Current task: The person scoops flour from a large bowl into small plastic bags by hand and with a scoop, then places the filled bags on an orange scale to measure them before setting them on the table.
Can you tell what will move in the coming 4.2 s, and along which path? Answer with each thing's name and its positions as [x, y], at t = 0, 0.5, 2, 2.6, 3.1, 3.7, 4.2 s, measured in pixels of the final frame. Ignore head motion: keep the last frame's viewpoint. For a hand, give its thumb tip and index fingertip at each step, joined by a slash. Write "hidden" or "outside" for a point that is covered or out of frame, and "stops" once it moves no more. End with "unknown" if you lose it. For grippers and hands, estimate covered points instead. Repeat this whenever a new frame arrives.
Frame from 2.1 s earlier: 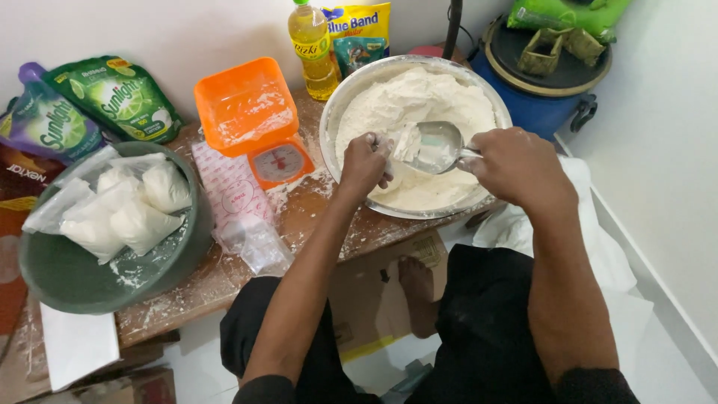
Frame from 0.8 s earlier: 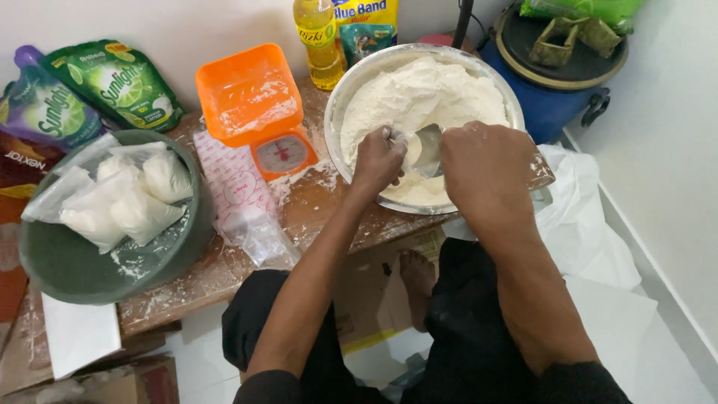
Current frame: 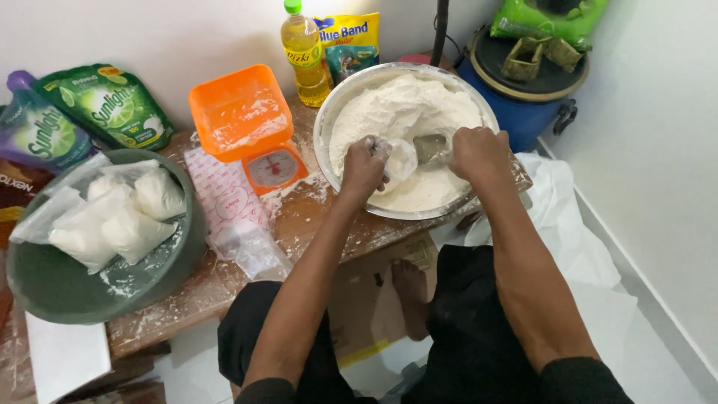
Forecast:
small clear plastic bag of flour: [397, 160] [392, 151] [214, 100] [222, 115] stops
left hand: [386, 149]/[388, 154] [381, 140]/[374, 127] [177, 74]/[172, 67] [153, 102]/[159, 106] [152, 176]/[165, 179] [195, 204]/[201, 200] [188, 210]/[195, 206]
right hand: [467, 155]/[464, 157] [412, 142]/[421, 158] [223, 70]/[245, 86] [215, 78]/[250, 110] [265, 124]/[284, 142] [319, 175]/[322, 179] [316, 175]/[321, 176]

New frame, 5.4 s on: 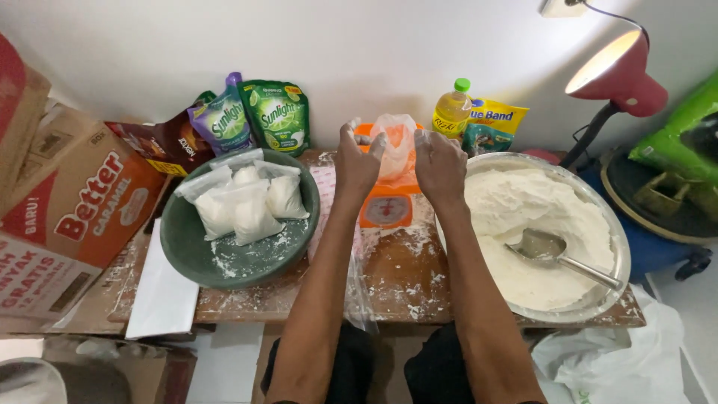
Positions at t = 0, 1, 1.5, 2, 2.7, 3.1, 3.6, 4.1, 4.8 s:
small clear plastic bag of flour: [395, 146] [399, 144] [431, 151] [486, 182] [524, 236] [528, 243] [518, 248] [517, 248] [508, 249]
metal flour scoop: [541, 247] [541, 247] [541, 247] [541, 247] [541, 247] [541, 247] [547, 244] [563, 240] [565, 245]
left hand: [382, 136]/[355, 122] [385, 131]/[389, 124] [418, 134]/[419, 125] [474, 158]/[474, 150] [538, 210]/[527, 215] [530, 228]/[523, 234] [524, 231]/[519, 235] [523, 232]/[516, 233] [519, 225]/[514, 227]
right hand: [418, 134]/[423, 147] [417, 138]/[427, 160] [458, 145]/[450, 163] [520, 173]/[507, 186] [560, 226]/[561, 242] [568, 237]/[562, 249] [591, 263]/[585, 265] [616, 264]/[612, 267] [625, 275]/[618, 264]

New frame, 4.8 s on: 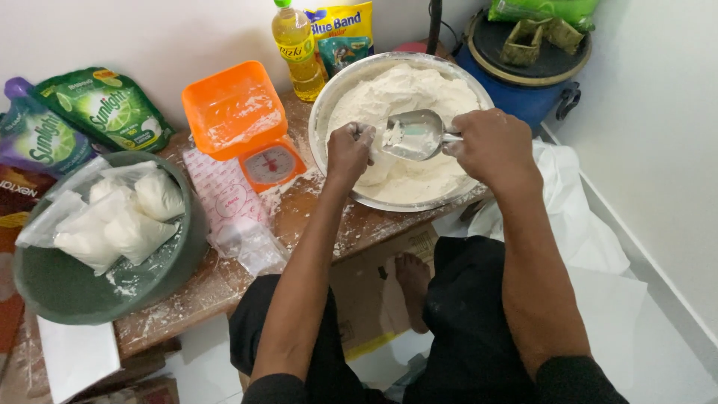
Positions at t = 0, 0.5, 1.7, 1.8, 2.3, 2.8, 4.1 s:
small clear plastic bag of flour: [377, 159] [379, 152] [385, 141] [381, 141] [358, 123] [246, 90] [225, 91]
left hand: [370, 132]/[371, 136] [371, 140]/[371, 134] [360, 134]/[361, 119] [353, 133]/[351, 114] [321, 100]/[314, 94] [172, 59]/[164, 52] [174, 186]/[179, 182]
right hand: [459, 141]/[455, 133] [462, 133]/[453, 137] [404, 131]/[408, 133] [400, 125]/[406, 132] [368, 104]/[369, 107] [236, 57]/[240, 58] [261, 166]/[265, 156]

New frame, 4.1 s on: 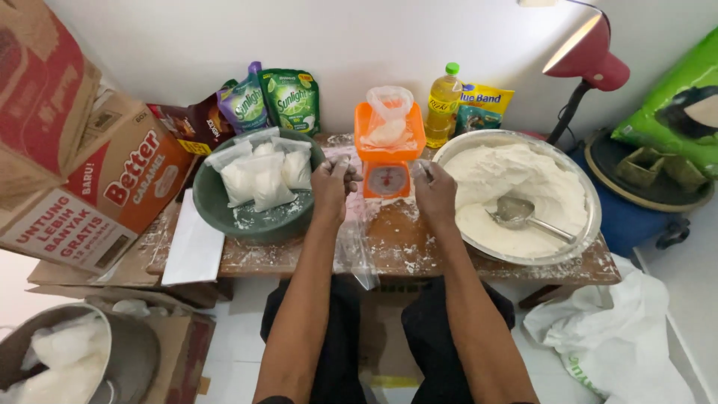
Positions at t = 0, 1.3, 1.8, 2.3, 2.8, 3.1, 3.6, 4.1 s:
small clear plastic bag of flour: [388, 118] [388, 118] [388, 118] [385, 112] [388, 103] [399, 97] [441, 111] [474, 159]
left hand: [343, 160]/[346, 160] [346, 169]/[349, 166] [353, 99]/[355, 102] [367, 83]/[354, 81] [374, 84]/[371, 72] [386, 78]/[383, 64] [430, 87]/[426, 74] [478, 131]/[466, 132]
right hand: [414, 168]/[416, 164] [444, 179]/[443, 174] [430, 124]/[430, 128] [403, 82]/[406, 108] [400, 85]/[407, 108] [419, 82]/[419, 104] [468, 88]/[465, 114] [514, 136]/[512, 157]

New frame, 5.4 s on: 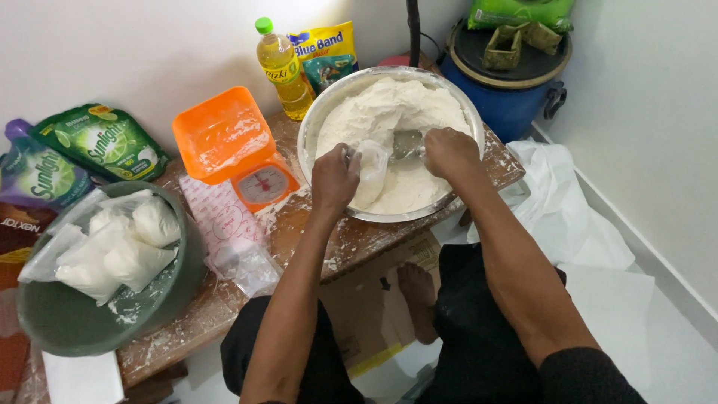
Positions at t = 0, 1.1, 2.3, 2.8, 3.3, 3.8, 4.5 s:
small clear plastic bag of flour: [369, 172] [357, 169] [361, 162] [375, 162] [375, 159] [358, 146] [285, 129]
metal flour scoop: [408, 146] [398, 157] [372, 145] [408, 153] [395, 165] stops
left hand: [359, 156]/[352, 159] [350, 154]/[350, 159] [348, 158]/[347, 159] [363, 169]/[353, 153] [360, 154]/[362, 148] [332, 132]/[322, 116] [236, 113]/[221, 97]
right hand: [435, 152]/[437, 156] [434, 169]/[436, 163] [397, 120]/[398, 133] [438, 156]/[441, 156] [380, 148]/[392, 152] [372, 139]/[379, 152] [278, 103]/[303, 128]

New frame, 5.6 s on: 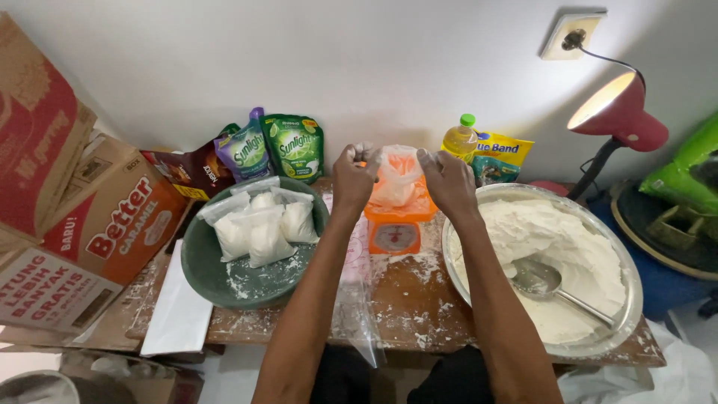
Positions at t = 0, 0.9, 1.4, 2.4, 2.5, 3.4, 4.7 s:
small clear plastic bag of flour: [396, 176] [402, 179] [402, 179] [402, 179] [400, 175] [412, 164] [511, 257]
left hand: [382, 151]/[372, 150] [355, 240]/[355, 230] [350, 242]/[350, 232] [380, 161]/[365, 155] [383, 159]/[366, 150] [395, 156]/[391, 143] [521, 234]/[514, 236]
right hand: [420, 154]/[433, 177] [471, 251]/[473, 246] [480, 257]/[480, 250] [436, 171]/[438, 181] [427, 160]/[432, 179] [431, 158]/[445, 187] [561, 257]/[568, 278]

